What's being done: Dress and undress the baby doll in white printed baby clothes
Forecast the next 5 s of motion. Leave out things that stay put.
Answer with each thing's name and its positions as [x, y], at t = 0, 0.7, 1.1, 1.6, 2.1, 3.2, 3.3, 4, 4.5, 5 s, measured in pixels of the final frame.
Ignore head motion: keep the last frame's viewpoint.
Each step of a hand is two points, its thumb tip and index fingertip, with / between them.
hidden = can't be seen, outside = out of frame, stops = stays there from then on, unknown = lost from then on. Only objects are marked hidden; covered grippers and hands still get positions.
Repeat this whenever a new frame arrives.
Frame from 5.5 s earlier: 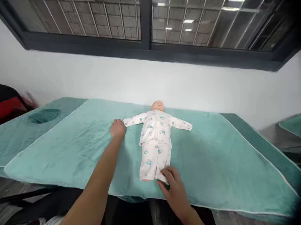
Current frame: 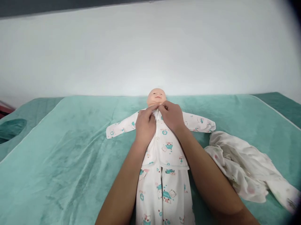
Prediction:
left hand: [152, 115]/[159, 106] [151, 127]/[160, 122] [152, 127]/[161, 123] [151, 126]/[160, 125] [150, 137]/[159, 142] [160, 143]/[162, 143] [159, 143]/[162, 142] [162, 140]/[160, 141] [159, 140]/[161, 140] [159, 141]/[160, 140]
right hand: [162, 106]/[162, 112] [157, 130]/[163, 135] [163, 131]/[168, 137] [163, 122]/[164, 128] [156, 144]/[165, 148] [167, 144]/[169, 145] [167, 143]/[169, 144] [165, 138]/[167, 141] [164, 140]/[167, 142] [163, 137]/[165, 139]

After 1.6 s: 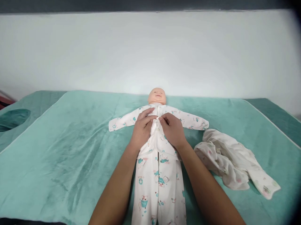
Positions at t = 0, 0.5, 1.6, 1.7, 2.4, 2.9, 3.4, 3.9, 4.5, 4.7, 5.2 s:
teal-print baby shirt: [158, 133] [158, 129] [160, 131] [160, 131] [160, 131] [159, 131] [159, 131] [160, 131] [159, 131] [160, 130] [180, 125]
left hand: [151, 120]/[160, 119] [150, 129]/[158, 133] [158, 135]/[161, 135] [158, 135]/[161, 134] [161, 132]/[159, 134] [158, 133]/[160, 133] [158, 133]/[159, 133] [158, 131]/[160, 131] [159, 131]/[161, 132] [157, 129]/[159, 131] [114, 114]/[115, 113]
right hand: [162, 117]/[163, 123] [155, 136]/[163, 140] [164, 136]/[166, 137] [165, 135]/[166, 136] [163, 131]/[165, 134] [162, 132]/[165, 134] [161, 130]/[163, 132] [160, 132]/[168, 135] [162, 132]/[164, 130] [163, 130]/[166, 129] [189, 118]/[192, 120]

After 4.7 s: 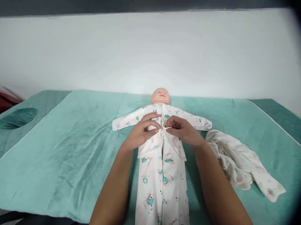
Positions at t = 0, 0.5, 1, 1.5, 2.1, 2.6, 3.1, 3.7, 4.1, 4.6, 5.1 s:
baby doll: [161, 137] [161, 137] [161, 137] [157, 135] [161, 133] [169, 136] [167, 136] [166, 134] [165, 133] [161, 131] [158, 132]
teal-print baby shirt: [162, 130] [182, 126] [187, 130] [137, 128] [139, 131] [143, 133] [141, 135] [140, 138] [192, 132] [194, 130] [193, 130]
left hand: [160, 129]/[162, 131] [118, 113]/[118, 112] [129, 114]/[131, 110] [136, 113]/[137, 111] [133, 114]/[135, 116] [123, 123]/[127, 121] [130, 126]/[127, 115] [131, 126]/[128, 118] [182, 117]/[180, 111] [177, 121]/[179, 115] [177, 117]/[179, 115]
right hand: [166, 130]/[169, 129] [192, 119]/[195, 121] [208, 138]/[209, 139] [144, 116]/[141, 113] [138, 120]/[138, 116] [145, 115]/[147, 111] [141, 120]/[141, 114] [190, 127]/[190, 117] [197, 121]/[198, 121] [203, 121]/[206, 123] [206, 120]/[208, 122]

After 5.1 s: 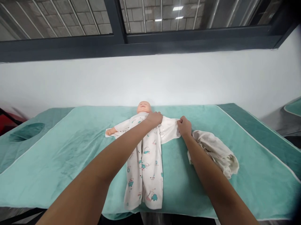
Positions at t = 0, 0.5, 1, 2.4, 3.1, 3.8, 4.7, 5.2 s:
baby doll: [145, 134] [135, 134] [140, 132] stops
teal-print baby shirt: [168, 129] [163, 130] [163, 132] [169, 130] stops
teal-print baby pants: [144, 166] [144, 166] [137, 165] [141, 169] [142, 168] [144, 174] [148, 176] [152, 193]
left hand: [157, 120]/[160, 119] [145, 117]/[148, 115] [132, 126]/[133, 122] [129, 145]/[126, 135] [127, 154]/[128, 139] [131, 167]/[128, 165] [129, 186]/[128, 178] [136, 209]/[137, 185]
right hand: [180, 122]/[181, 123] [182, 122]/[183, 123] [167, 125]/[168, 126] [150, 134]/[155, 136] [152, 146]/[154, 134] [156, 158]/[159, 159] [162, 175]/[165, 172] [160, 202]/[163, 188]

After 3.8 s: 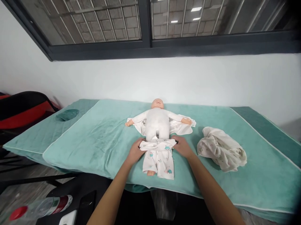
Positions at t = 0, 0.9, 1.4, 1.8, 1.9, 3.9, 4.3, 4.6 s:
teal-print baby pants: [158, 156] [162, 158] [165, 172] [165, 183] [164, 181] [132, 152] stops
left hand: [149, 148]/[146, 146] [149, 160]/[147, 155] [154, 176]/[155, 159] [151, 179]/[162, 164] [148, 166]/[161, 155] [128, 140]/[126, 134] [149, 133]/[154, 135] [142, 124]/[150, 127]
right hand: [170, 143]/[172, 145] [175, 156]/[178, 154] [173, 175]/[175, 166] [186, 190]/[186, 173] unknown

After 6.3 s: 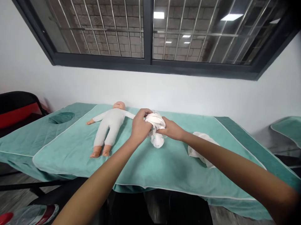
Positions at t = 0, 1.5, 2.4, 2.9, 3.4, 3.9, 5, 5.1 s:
teal-print baby shirt: [157, 122] [58, 219] stops
teal-print baby pants: [156, 134] [70, 212] stops
white faint-print baby shirt: [206, 141] [206, 141] [206, 141] [209, 144] [189, 137] [162, 127] [168, 138] [170, 137]
white pink-print baby pants: [196, 153] [201, 150] [166, 161] [190, 158] [214, 155] [219, 163] stops
left hand: [149, 121]/[151, 114] [102, 195]/[94, 187] [155, 145]/[162, 147] unknown
right hand: [156, 133]/[156, 123] [209, 154]/[210, 152] [176, 151]/[177, 138] [196, 142]/[197, 134] unknown

